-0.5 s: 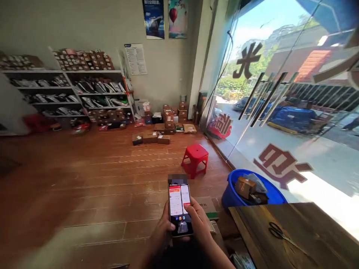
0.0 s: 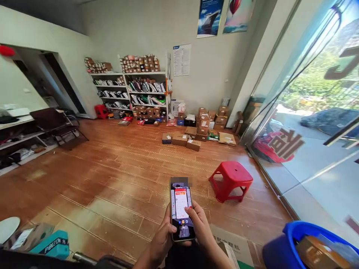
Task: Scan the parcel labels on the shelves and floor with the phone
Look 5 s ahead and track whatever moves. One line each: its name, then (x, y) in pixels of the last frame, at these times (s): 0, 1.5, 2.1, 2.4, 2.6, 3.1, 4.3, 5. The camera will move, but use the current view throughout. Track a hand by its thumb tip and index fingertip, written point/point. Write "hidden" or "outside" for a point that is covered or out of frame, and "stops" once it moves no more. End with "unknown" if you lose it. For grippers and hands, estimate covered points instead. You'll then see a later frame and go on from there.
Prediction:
smartphone: (182, 210) (143, 121) (137, 109) (135, 105) (135, 104) (140, 101) (140, 96) (141, 97)
left hand: (175, 228)/(176, 196) (140, 121)/(144, 120) (135, 109)/(136, 110) (132, 105)/(134, 106) (132, 103)/(135, 104) (138, 101)/(140, 102) (138, 95)/(141, 97) (138, 95)/(142, 98)
right hand: (184, 205)/(180, 202) (141, 120)/(143, 119) (137, 106)/(137, 106) (135, 103)/(134, 103) (135, 101)/(135, 101) (140, 98)/(140, 98) (138, 96)/(141, 95) (138, 96)/(139, 95)

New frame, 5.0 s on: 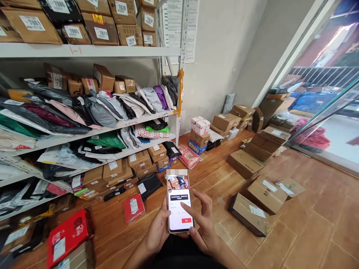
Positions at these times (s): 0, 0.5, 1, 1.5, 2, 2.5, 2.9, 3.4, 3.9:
smartphone: (179, 201) (179, 200) (178, 200) (178, 199) (177, 197) (177, 196) stops
left hand: (171, 208)/(173, 189) (169, 207)/(171, 187) (171, 206)/(169, 187) (173, 203)/(168, 186) (169, 205)/(170, 185) (169, 207)/(167, 185) (169, 206)/(169, 184) (169, 193)/(167, 184) (168, 195)/(170, 182)
right hand: (191, 229)/(181, 205) (187, 225)/(176, 200) (189, 210)/(191, 184) (185, 204)/(178, 195) (180, 206)/(177, 192) (178, 194)/(175, 190) (178, 189)/(175, 186) (183, 204)/(174, 185) (178, 201)/(174, 187)

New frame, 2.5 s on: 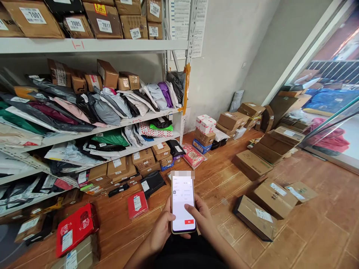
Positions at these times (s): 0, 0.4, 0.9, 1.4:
left hand: (175, 216)/(172, 189) (175, 214)/(174, 188) (174, 200)/(172, 188) (173, 203)/(175, 186)
right hand: (184, 202)/(181, 196) (185, 196)/(181, 192) (190, 213)/(180, 191) (184, 210)/(180, 193)

